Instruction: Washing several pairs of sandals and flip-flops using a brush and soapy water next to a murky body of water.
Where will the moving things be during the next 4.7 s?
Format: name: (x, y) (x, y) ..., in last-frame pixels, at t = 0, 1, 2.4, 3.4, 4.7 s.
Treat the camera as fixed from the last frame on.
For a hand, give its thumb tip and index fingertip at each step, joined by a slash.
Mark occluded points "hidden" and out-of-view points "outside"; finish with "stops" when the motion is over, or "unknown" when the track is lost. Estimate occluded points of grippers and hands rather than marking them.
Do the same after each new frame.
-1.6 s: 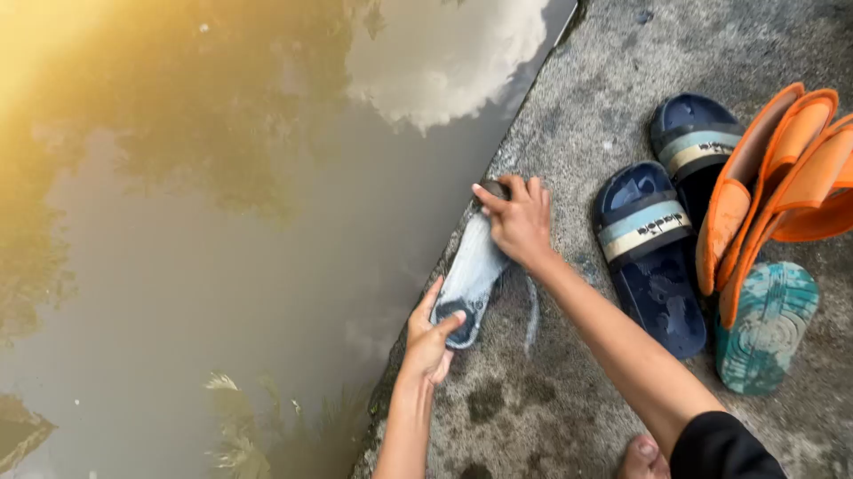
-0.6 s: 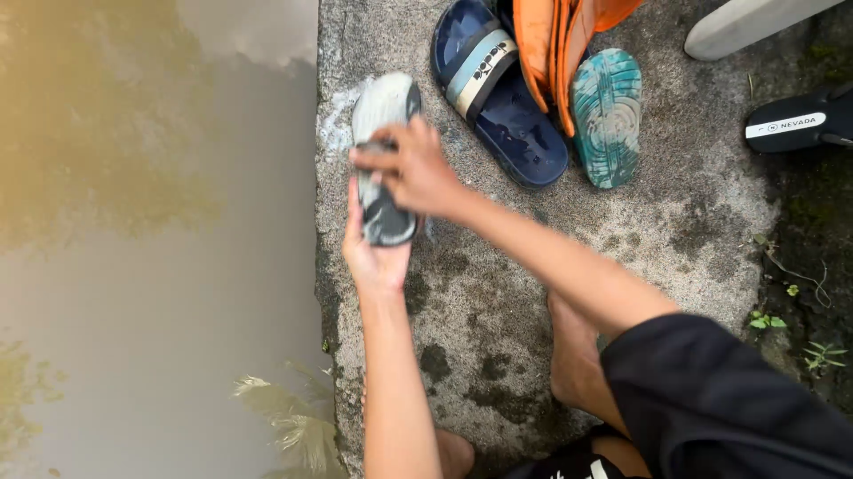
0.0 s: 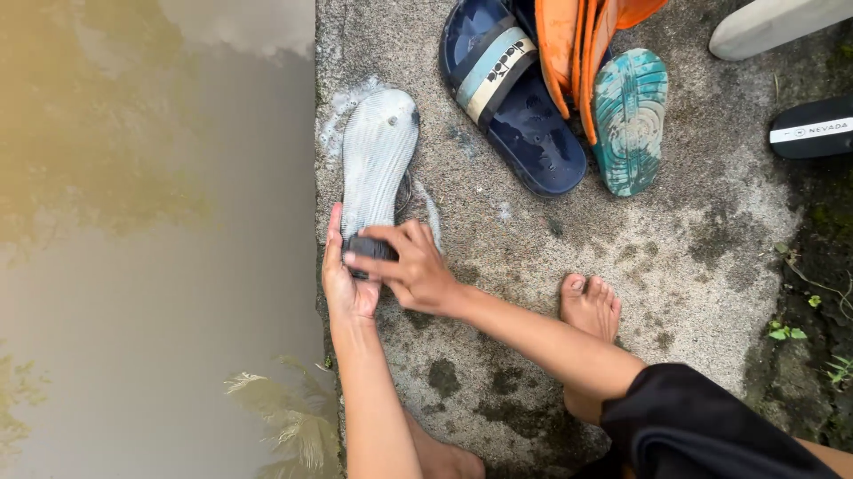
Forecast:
black flip-flop with white label: (377, 180) (370, 208) (356, 184) (369, 178) (324, 214)
small scrub brush: (371, 251) (349, 123) (335, 153) (370, 112) (370, 143)
left hand: (332, 232)/(337, 206) (342, 248)/(342, 221) (307, 204)/(328, 167) (390, 191)/(362, 161) (331, 250)/(318, 247)
right hand: (389, 241)/(348, 237) (356, 137)/(331, 133) (345, 175)/(304, 152) (373, 142)/(344, 120) (376, 182)/(341, 163)

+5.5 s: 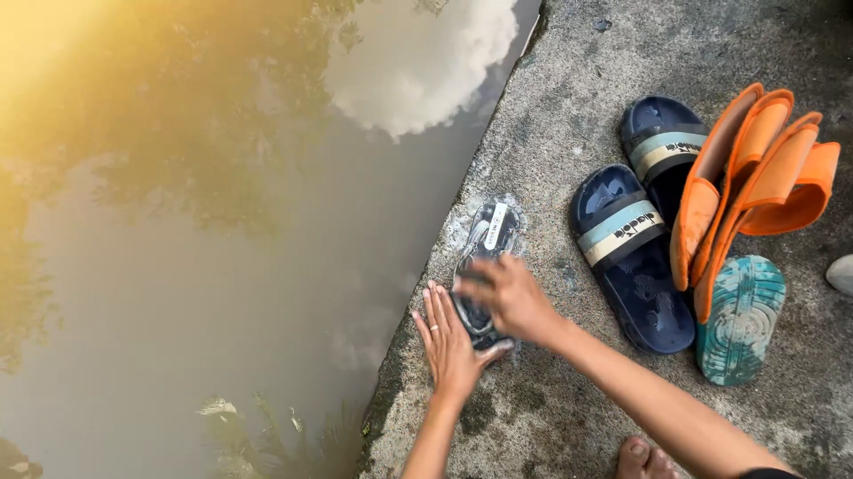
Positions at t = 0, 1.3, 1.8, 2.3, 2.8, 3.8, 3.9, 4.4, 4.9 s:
black flip-flop with white label: (485, 270) (345, 264) (340, 255) (299, 312) (303, 237) (502, 164) (484, 182) (472, 224) (470, 221)
small scrub brush: (477, 278) (524, 195) (524, 195) (524, 195) (524, 195) (526, 197) (527, 183) (516, 178) (482, 183)
left hand: (515, 351)/(437, 289) (356, 306)/(345, 293) (355, 292)/(343, 273) (322, 331)/(289, 343) (310, 261)/(292, 264) (439, 170)/(428, 169) (442, 206)/(438, 201) (481, 274)/(477, 225) (496, 261)/(498, 238)
right hand: (482, 296)/(458, 284) (443, 239)/(439, 208) (409, 269)/(411, 245) (404, 262)/(410, 243) (364, 288)/(386, 277) (561, 232)/(559, 209) (538, 235)/(540, 204) (513, 202)/(515, 174) (496, 203)/(466, 181)

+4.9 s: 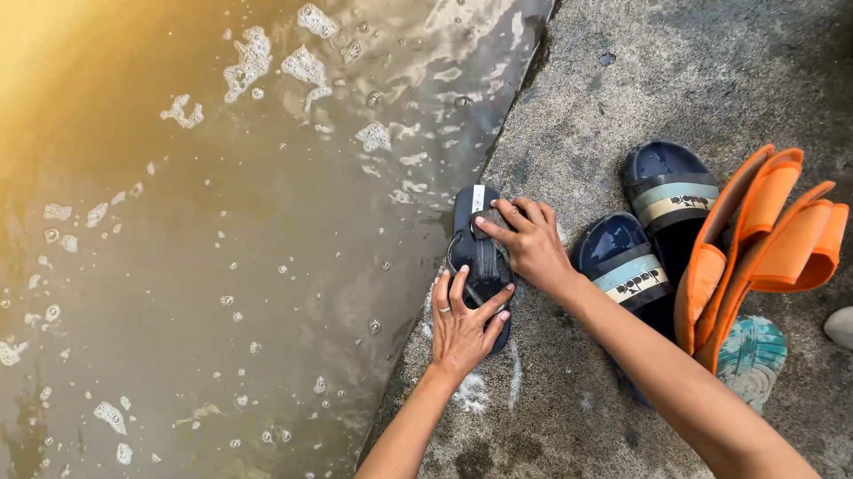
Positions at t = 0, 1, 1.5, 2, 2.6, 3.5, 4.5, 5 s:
black flip-flop with white label: (480, 269) (476, 266) (337, 335) (318, 306) (358, 256) outside outside outside
small scrub brush: (492, 224) (495, 187) (558, 191) stops
left hand: (506, 313)/(510, 290) (497, 322)/(489, 307) (326, 372)/(316, 382) (317, 333)/(286, 321) (351, 258)/(368, 277) outside outside (800, 323)/(805, 298)
right hand: (509, 250)/(478, 228) (499, 204)/(480, 189) (445, 276)/(412, 258) (381, 334)/(383, 334) (616, 353)/(590, 325) outside outside (808, 397)/(806, 381)

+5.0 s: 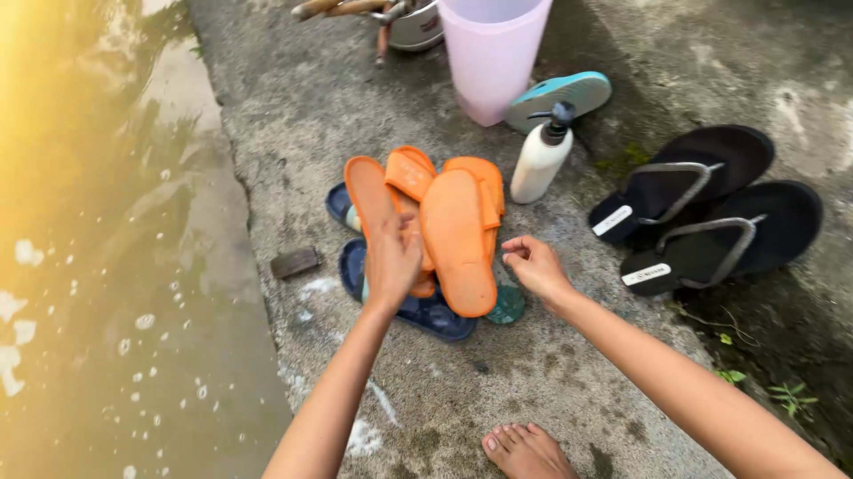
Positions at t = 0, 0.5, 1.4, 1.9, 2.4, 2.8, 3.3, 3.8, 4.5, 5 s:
small scrub brush: (296, 262) (296, 262) (300, 266) (425, 199) (520, 159) (529, 138) (532, 138) (480, 161) (329, 295) (347, 291)
navy slide with striped strap: (407, 295) (388, 296) (326, 371) (340, 354) stops
left hand: (417, 235)/(415, 219) (379, 299)/(339, 266) (312, 368)/(285, 322) (421, 181)/(421, 171) (527, 136)/(525, 130) (519, 105)/(538, 103) (522, 103)/(539, 105) (462, 130)/(482, 131) (220, 460)/(197, 473) (299, 384)/(317, 370)
right hand: (506, 257)/(505, 248) (426, 292)/(406, 272) (307, 274)/(291, 251) (470, 177)/(463, 161) (565, 136)/(569, 82) (573, 106)/(568, 95) (571, 108)/(567, 95) (518, 133)/(533, 88) (319, 307)/(301, 289) (336, 297)/(318, 286)

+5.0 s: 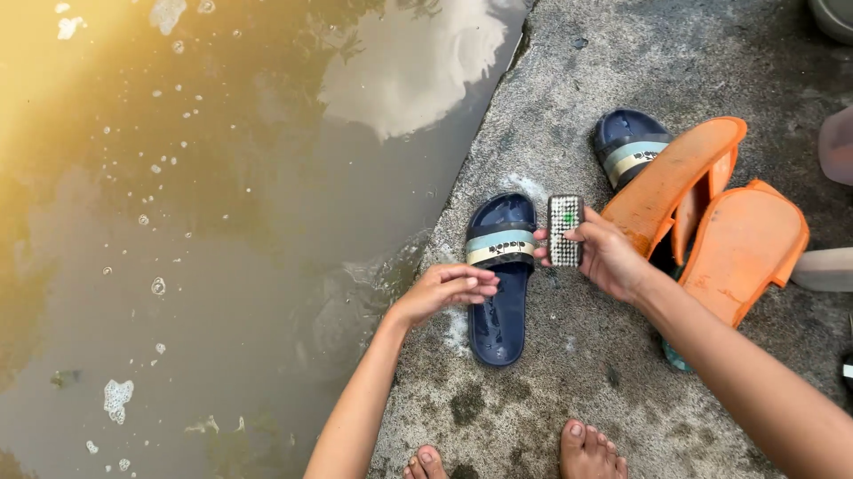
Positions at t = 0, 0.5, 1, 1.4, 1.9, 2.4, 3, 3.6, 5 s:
small scrub brush: (565, 230) (510, 290) (515, 289) (531, 314) (534, 299) (519, 281) (497, 263) (510, 298) (508, 314)
navy slide with striped strap: (500, 279) (491, 278) (493, 271) (494, 275) (493, 277) (490, 267) (504, 271) (502, 271) (514, 266)
left hand: (474, 276)/(490, 276) (486, 267)/(463, 233) (473, 312)/(475, 216) (466, 312)/(471, 212) (466, 314)/(470, 214) (465, 309)/(464, 211) (470, 310)/(465, 213) (463, 313)/(467, 214) (483, 268)/(473, 237)
right hand: (570, 233)/(554, 208) (504, 308)/(503, 278) (516, 307)/(503, 283) (546, 336)/(525, 311) (544, 318)/(523, 296) (530, 301)/(509, 281) (502, 277)/(498, 270) (511, 323)/(498, 298) (498, 330)/(494, 308)

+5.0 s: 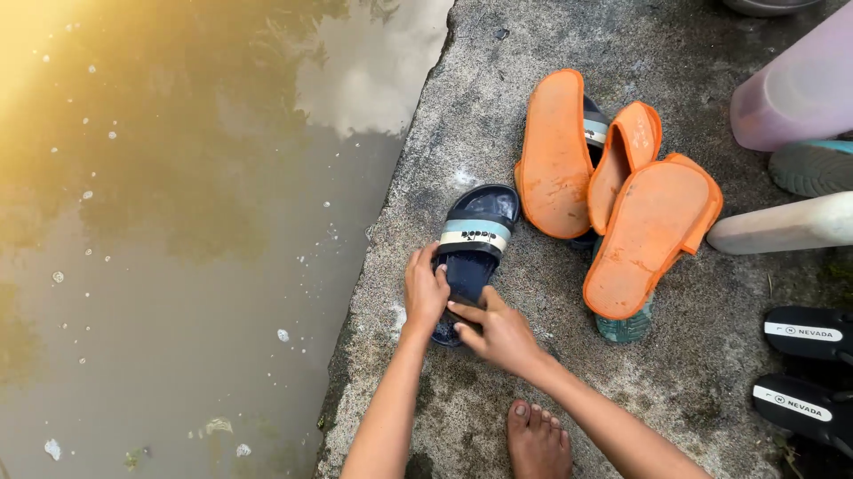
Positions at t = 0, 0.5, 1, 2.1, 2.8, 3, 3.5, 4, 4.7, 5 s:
small scrub brush: (468, 310) (504, 288) (501, 297) (484, 272) (440, 275) (429, 246) (455, 285) (458, 307) (453, 235) (456, 267)
navy slide with striped strap: (472, 261) (425, 286) (426, 281) (426, 286) (426, 295) (436, 300) stops
left hand: (441, 266)/(428, 236) (426, 283)/(422, 246) (428, 284)/(414, 247) (432, 286)/(419, 250) (403, 261)/(461, 254) (409, 268)/(435, 251) (425, 264)/(455, 261) (414, 261)/(452, 252) (417, 266)/(443, 254) (413, 266)/(453, 252)
right hand: (459, 327)/(453, 306) (502, 309)/(492, 287) (506, 312)/(482, 297) (495, 282)/(484, 254) (435, 300)/(420, 269) (420, 265)/(412, 236) (449, 309)/(440, 281) (453, 328)/(441, 302) (443, 251)/(436, 224) (455, 286)/(439, 261)

